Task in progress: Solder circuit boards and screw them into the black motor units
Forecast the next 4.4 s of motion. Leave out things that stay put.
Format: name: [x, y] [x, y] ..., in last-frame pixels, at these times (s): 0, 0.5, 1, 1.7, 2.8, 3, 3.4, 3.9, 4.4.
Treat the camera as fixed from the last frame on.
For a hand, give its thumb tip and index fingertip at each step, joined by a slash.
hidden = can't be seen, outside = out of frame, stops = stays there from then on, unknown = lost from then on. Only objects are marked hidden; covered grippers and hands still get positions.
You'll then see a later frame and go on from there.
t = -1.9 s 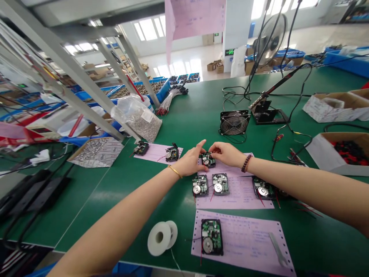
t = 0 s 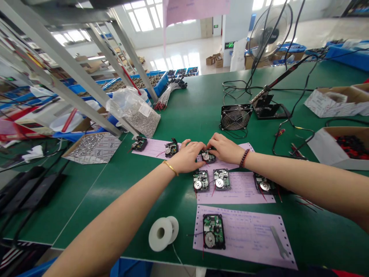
bunch of short red wires: [307, 203] [307, 203] [307, 203] [307, 203] hidden hidden hidden hidden [283, 191]
left hand: [204, 162]/[206, 152] [203, 162]/[208, 153] [220, 171]/[225, 163] [271, 221]/[269, 223] [320, 198]/[317, 197] [323, 201]/[310, 200] [335, 206]/[322, 206] [277, 162]/[286, 160] [334, 220]/[308, 190]
right hand: [210, 152]/[207, 149] [248, 154]/[243, 148] [348, 225]/[329, 206] outside outside outside outside outside [333, 213]/[304, 197]

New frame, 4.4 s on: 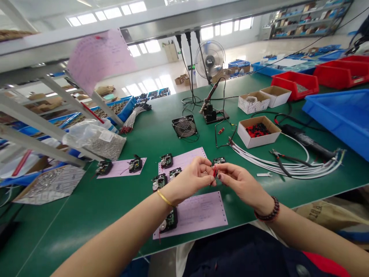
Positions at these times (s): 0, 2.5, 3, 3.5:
bunch of short red wires: [215, 174] [202, 140] stops
white solder wire spool: hidden [128, 237] [112, 235] [107, 230]
left hand: [219, 179]/[212, 166] [135, 237]/[125, 222] [119, 227]/[108, 215] [187, 166]/[184, 159]

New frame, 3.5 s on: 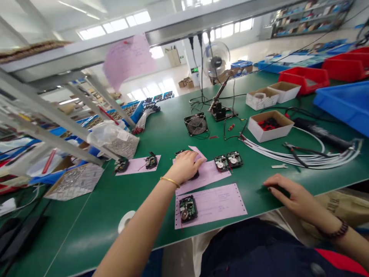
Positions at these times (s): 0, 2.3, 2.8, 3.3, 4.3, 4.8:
black electric screwdriver: [321, 133] hidden outside [331, 129] [259, 157] [262, 156]
pink perforated paper slip: [210, 205] [210, 205] [210, 205] [210, 205] [210, 205] [219, 223]

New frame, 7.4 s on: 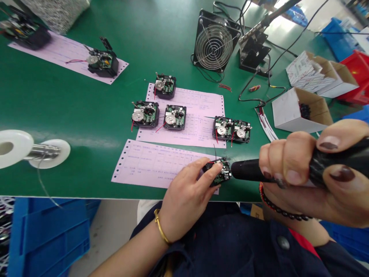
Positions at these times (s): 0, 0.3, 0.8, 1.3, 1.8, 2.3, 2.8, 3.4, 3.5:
black electric screwdriver: [314, 165] [308, 167] [303, 175] [298, 174] [297, 168] [310, 182] [304, 180] [298, 180] hidden
right hand: [332, 170]/[340, 159] [326, 170]/[338, 168] [333, 178]/[343, 165] [320, 176]/[337, 166] [306, 174]/[327, 172] [338, 191]/[352, 177] [364, 187]/[344, 176] [329, 193]/[344, 181] unknown

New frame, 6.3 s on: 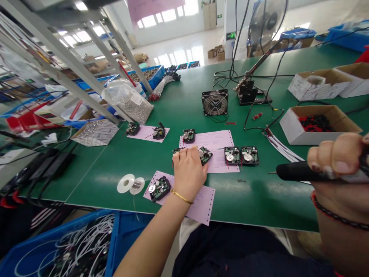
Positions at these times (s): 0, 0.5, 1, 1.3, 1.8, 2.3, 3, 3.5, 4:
black electric screwdriver: [334, 171] [327, 183] [289, 181] [281, 183] [279, 188] [262, 185] [283, 189] [275, 187] [270, 187]
black motor unit with circuit board: [204, 155] [243, 196] stops
left hand: [206, 164]/[198, 151] [241, 208]/[243, 191] [244, 209]/[246, 192] [246, 209]/[246, 193] [246, 210]/[247, 193] [245, 209]/[246, 193] [245, 207]/[245, 190] stops
right hand: [352, 166]/outside [313, 189]/[321, 178] [289, 184]/[300, 176] [273, 188]/[289, 182] [295, 181]/[299, 180] [262, 180]/[280, 184] [295, 184]/[310, 184] [283, 182]/[299, 182] [266, 191]/[285, 187]

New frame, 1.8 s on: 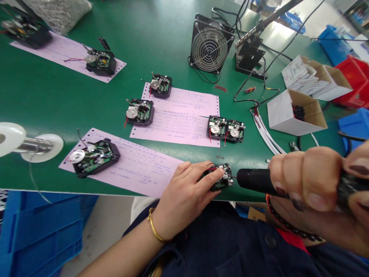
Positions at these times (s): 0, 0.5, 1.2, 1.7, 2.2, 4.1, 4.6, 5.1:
black electric screwdriver: [317, 185] [305, 182] [319, 186] [310, 183] [308, 184] hidden hidden outside
black motor unit with circuit board: [220, 177] [219, 176] [218, 174] [219, 174] [219, 175] [180, 120] [175, 119] [175, 119]
black motor unit with circuit board: [140, 112] [140, 112] [140, 112] [140, 112] [140, 112] [140, 112] [141, 113] [217, 173]
left hand: [218, 189]/[223, 172] [218, 188]/[223, 172] [218, 186]/[222, 169] [218, 186]/[222, 170] [218, 188]/[221, 169] [187, 131]/[174, 118] [143, 118]/[123, 101] [209, 182]/[217, 166]

